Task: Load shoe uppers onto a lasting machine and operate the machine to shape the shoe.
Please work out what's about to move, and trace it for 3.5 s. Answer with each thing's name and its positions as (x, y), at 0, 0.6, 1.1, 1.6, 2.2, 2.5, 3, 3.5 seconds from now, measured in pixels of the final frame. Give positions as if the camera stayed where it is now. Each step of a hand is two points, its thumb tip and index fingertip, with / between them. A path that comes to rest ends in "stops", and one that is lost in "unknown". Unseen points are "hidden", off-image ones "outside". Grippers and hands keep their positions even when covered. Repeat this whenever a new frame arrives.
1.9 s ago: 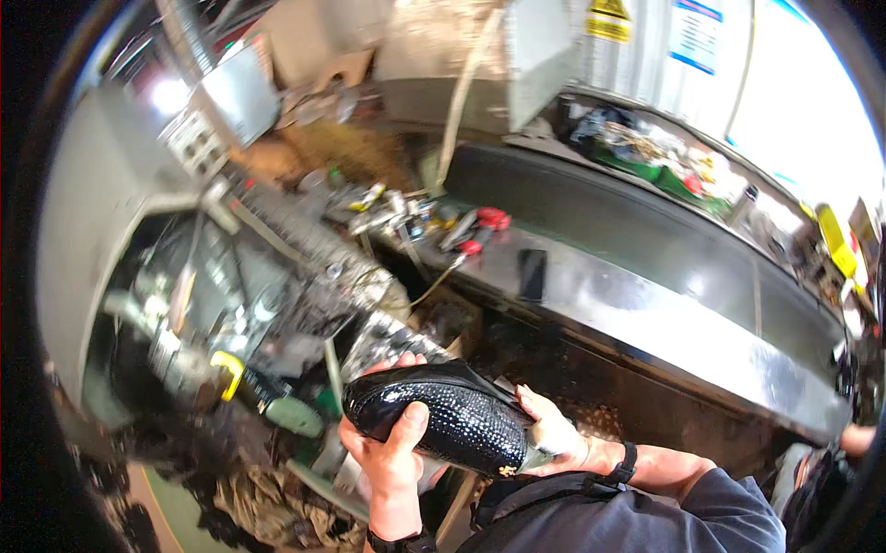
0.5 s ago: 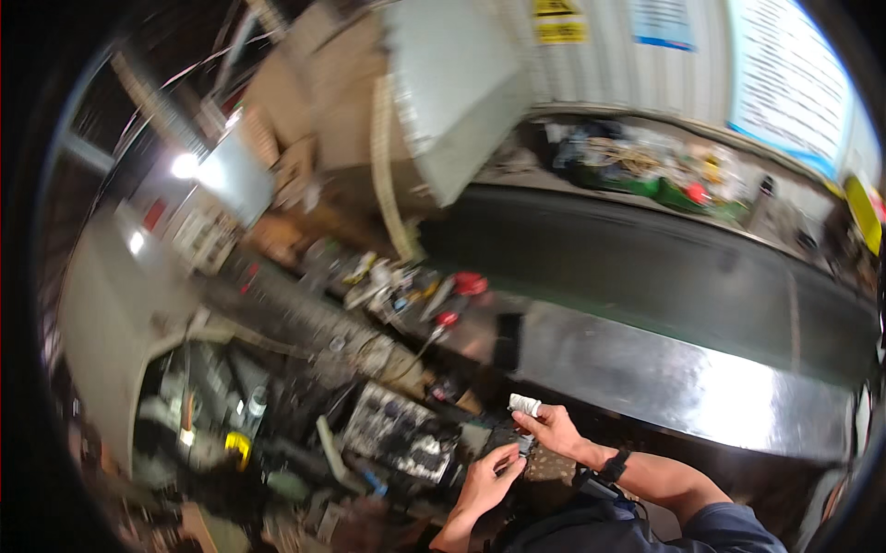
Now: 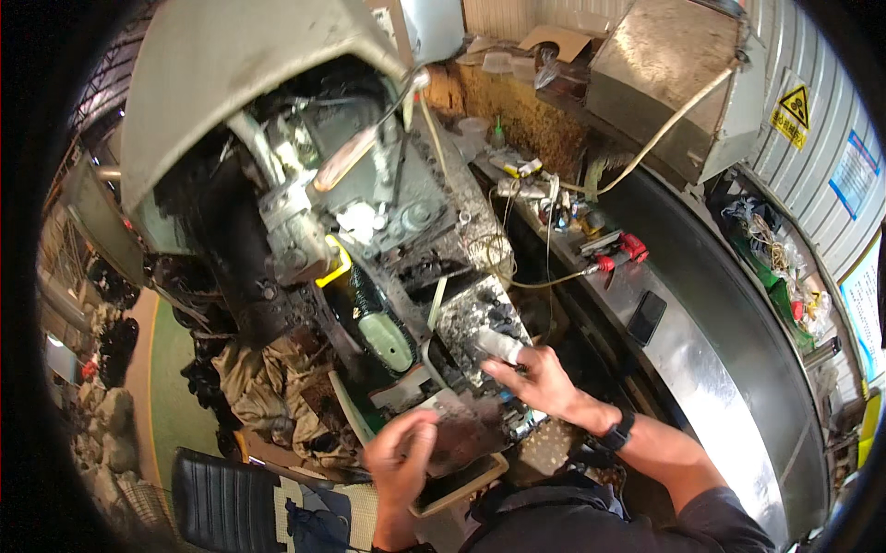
black patent shoe on a green last with white insole: (368, 315) (369, 316) (365, 301) (481, 421) (726, 419) (742, 413) (757, 389) (747, 355)
left hand: (428, 430)/(425, 415) (333, 378)/(331, 367) (335, 381)/(330, 365) (408, 374)/(460, 352) (725, 359)/(722, 366) (743, 352)/(741, 359) (752, 337)/(751, 350) (746, 304)/(748, 322)
right hand: (490, 371)/(487, 342) (384, 370)/(397, 318) (385, 357)/(396, 310) (548, 409)/(514, 411) (757, 369)/(737, 359) (761, 376)/(751, 368) (758, 391)/(766, 372) (759, 348)/(739, 348)

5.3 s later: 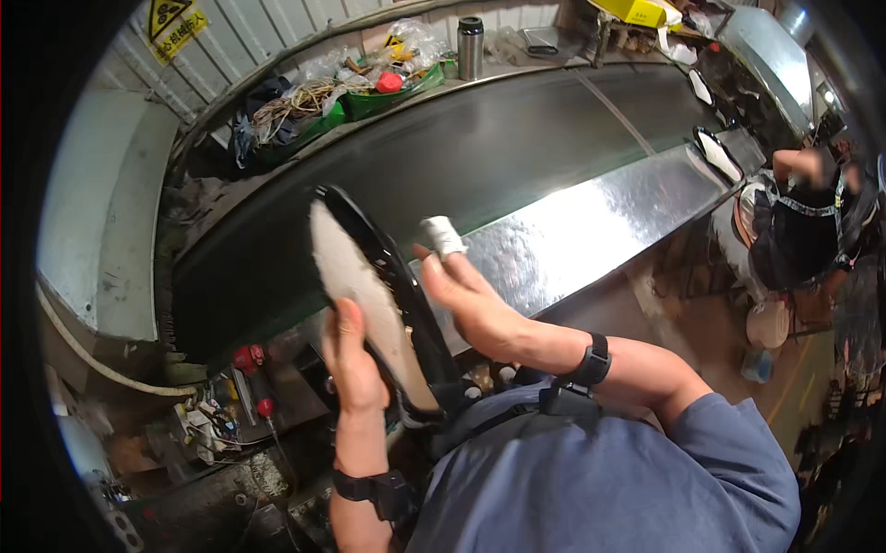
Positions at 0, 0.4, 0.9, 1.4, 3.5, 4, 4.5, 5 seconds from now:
black patent shoe on a green last with white insole: (381, 304) (355, 309) (439, 366) (448, 327) (469, 310) (521, 253) (662, 139) (668, 116)
left hand: (331, 302)/(348, 278) (248, 281)/(314, 225) (510, 461)/(442, 312) (462, 331)/(446, 300) (478, 355)/(461, 300) (492, 274)/(482, 261) (512, 269)/(499, 257) (510, 275)/(497, 270)
right hand: (425, 259)/(422, 250) (401, 373)/(398, 287) (462, 358)/(431, 265) (487, 344)/(463, 272) (445, 267)/(439, 247) (522, 296)/(535, 266) (651, 151)/(659, 156) (651, 142)/(653, 144)

